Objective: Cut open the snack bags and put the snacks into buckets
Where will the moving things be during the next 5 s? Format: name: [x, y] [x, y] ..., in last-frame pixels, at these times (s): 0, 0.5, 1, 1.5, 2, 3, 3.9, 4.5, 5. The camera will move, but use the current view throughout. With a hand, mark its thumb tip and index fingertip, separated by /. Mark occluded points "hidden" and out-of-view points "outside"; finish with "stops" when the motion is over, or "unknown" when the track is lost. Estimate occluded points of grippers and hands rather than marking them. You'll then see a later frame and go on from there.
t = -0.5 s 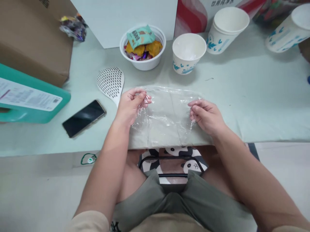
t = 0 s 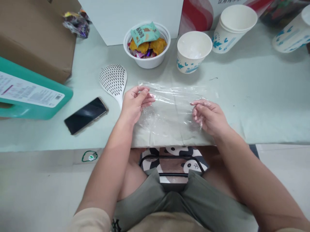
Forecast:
clear plastic wrap sheet: [170, 111] [176, 106] [177, 107] [176, 108] [173, 111] [174, 111] [174, 111] stops
left hand: [150, 88]/[148, 91] [155, 98]/[154, 92] [157, 102]/[156, 97] [154, 101]/[154, 98] [146, 89]/[149, 101] [156, 101]/[151, 92] [148, 92]/[150, 100] [153, 102]/[149, 98] [153, 101]/[151, 99]
right hand: [192, 106]/[192, 104] [199, 101]/[195, 97] [199, 104]/[194, 95] [200, 104]/[199, 96] [206, 105]/[200, 109] [196, 107]/[202, 105] [203, 105]/[197, 112] [193, 109]/[198, 107] [198, 105]/[197, 106]

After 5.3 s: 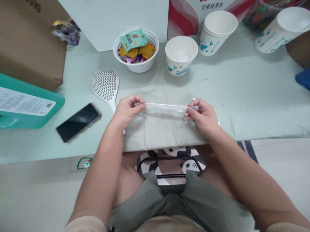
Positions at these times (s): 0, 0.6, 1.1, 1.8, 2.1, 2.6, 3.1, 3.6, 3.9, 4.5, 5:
clear plastic wrap sheet: [166, 111] [166, 108] [166, 109] [165, 107] [165, 108] [168, 124] [167, 122] [171, 103] [167, 103] [172, 107] [189, 106]
left hand: [147, 106]/[142, 103] [147, 103]/[146, 99] [147, 107]/[144, 103] [146, 106]/[143, 103] [147, 109]/[142, 105] [155, 121]/[151, 109] [165, 121]/[161, 110] [183, 115]/[180, 120] [175, 106]/[174, 113] [166, 107]/[162, 109] [179, 115]/[174, 122]
right hand: [184, 110]/[189, 107] [188, 105]/[187, 105] [187, 107]/[189, 107] [186, 111]/[185, 109] [185, 111]/[184, 111] [210, 100]/[202, 102] [170, 132]/[169, 135] [172, 123]/[173, 129] [168, 132]/[169, 134] [180, 121]/[175, 132] [199, 109]/[186, 100]

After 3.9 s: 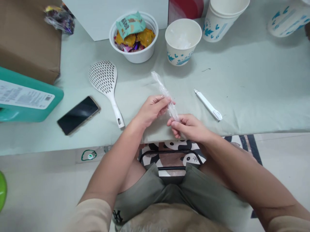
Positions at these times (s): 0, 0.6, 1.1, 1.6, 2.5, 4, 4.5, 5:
clear plastic wrap sheet: [166, 95] [171, 98] [189, 98] [180, 107] [184, 106] [177, 102] [169, 100] [171, 93]
left hand: [175, 98]/[173, 105] [165, 99]/[161, 101] [178, 107]/[173, 115] [182, 112]/[184, 115] [184, 110]/[177, 119] [181, 103]/[176, 95] [170, 95]/[169, 95] [172, 92]/[170, 101]
right hand: [166, 125]/[168, 127] [179, 113]/[174, 125] [200, 101]/[186, 91] [183, 110]/[178, 113] [184, 112]/[177, 114] [178, 106]/[175, 102] [168, 104]/[166, 100] [170, 91]/[171, 94]

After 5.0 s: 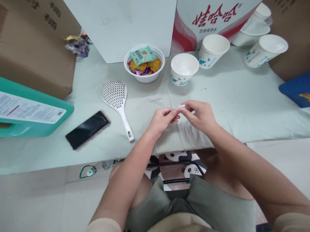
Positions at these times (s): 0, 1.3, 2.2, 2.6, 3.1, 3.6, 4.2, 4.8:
white tub holding stacked paper cups: [253, 27] [253, 27] [253, 27] [260, 39] [263, 44] [232, 50] [228, 55] [228, 55]
paper cup with blue print: [264, 52] [264, 52] [264, 52] [264, 52] [264, 52] [264, 52] [279, 72] [274, 58]
left hand: [183, 109]/[179, 115] [182, 108]/[181, 106] [237, 68]/[237, 73] [239, 71]/[239, 75] [241, 69]/[244, 72] [231, 101]/[235, 99] [207, 102]/[203, 107] [197, 104]/[192, 111]
right hand: [179, 107]/[179, 109] [205, 97]/[202, 95] [234, 58]/[231, 50] unknown

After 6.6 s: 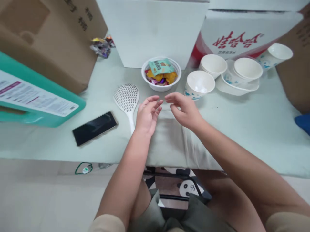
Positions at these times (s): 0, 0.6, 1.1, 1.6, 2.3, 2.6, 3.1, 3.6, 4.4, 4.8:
white utility knife: hidden hidden hidden hidden hidden hidden hidden [213, 126] [195, 133] [190, 131]
plastic-wrapped purple and pink snack bundle: [103, 50] [103, 50] [103, 50] [103, 50] [105, 62] [114, 78] [179, 122] [182, 123] [183, 124] [181, 122]
plastic-wrapped yellow and brown snack bundle: [96, 43] [96, 43] [96, 43] [96, 43] [96, 55] [97, 78] stops
left hand: [158, 101]/[156, 98] [99, 99]/[107, 91] [92, 100]/[99, 98] [86, 103]/[93, 95] [85, 102]/[91, 94] [103, 99]/[111, 97] [180, 113]/[178, 110] [189, 122]/[180, 109] [193, 133]/[181, 107] [182, 112]/[176, 102]
right hand: [170, 107]/[164, 103] [105, 73]/[98, 68] [100, 71]/[105, 76] [111, 75]/[107, 72] [105, 70]/[102, 68] [112, 76]/[107, 68] [201, 132]/[199, 128] [209, 130]/[211, 131] [190, 134]/[189, 125] [186, 131]/[183, 124]

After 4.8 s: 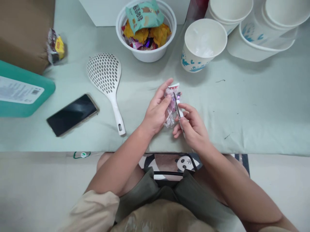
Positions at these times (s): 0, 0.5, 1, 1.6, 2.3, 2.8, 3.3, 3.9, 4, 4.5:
white utility knife: [181, 117] [171, 123] [170, 125] [215, 102] [228, 107] stops
plastic-wrapped purple and pink snack bundle: [172, 104] [157, 92] [152, 85] [173, 103] [185, 121] [187, 112] [182, 110] [179, 109] [185, 111] [189, 115]
left hand: [172, 91]/[166, 77] [154, 81]/[151, 71] [144, 76]/[138, 60] [175, 98]/[170, 79] [184, 124]/[191, 112] [185, 108]/[184, 93] [178, 103]/[175, 87] [183, 109]/[173, 86] [185, 112]/[177, 88] [186, 104]/[189, 99]
right hand: [178, 116]/[175, 106] [170, 123]/[165, 114] [170, 126]/[164, 116] [210, 105]/[213, 97] [214, 101]/[213, 108] [198, 109]/[200, 111] [191, 109]/[195, 113] [201, 114]/[203, 116] [190, 119]/[191, 116] [182, 119]/[187, 107]

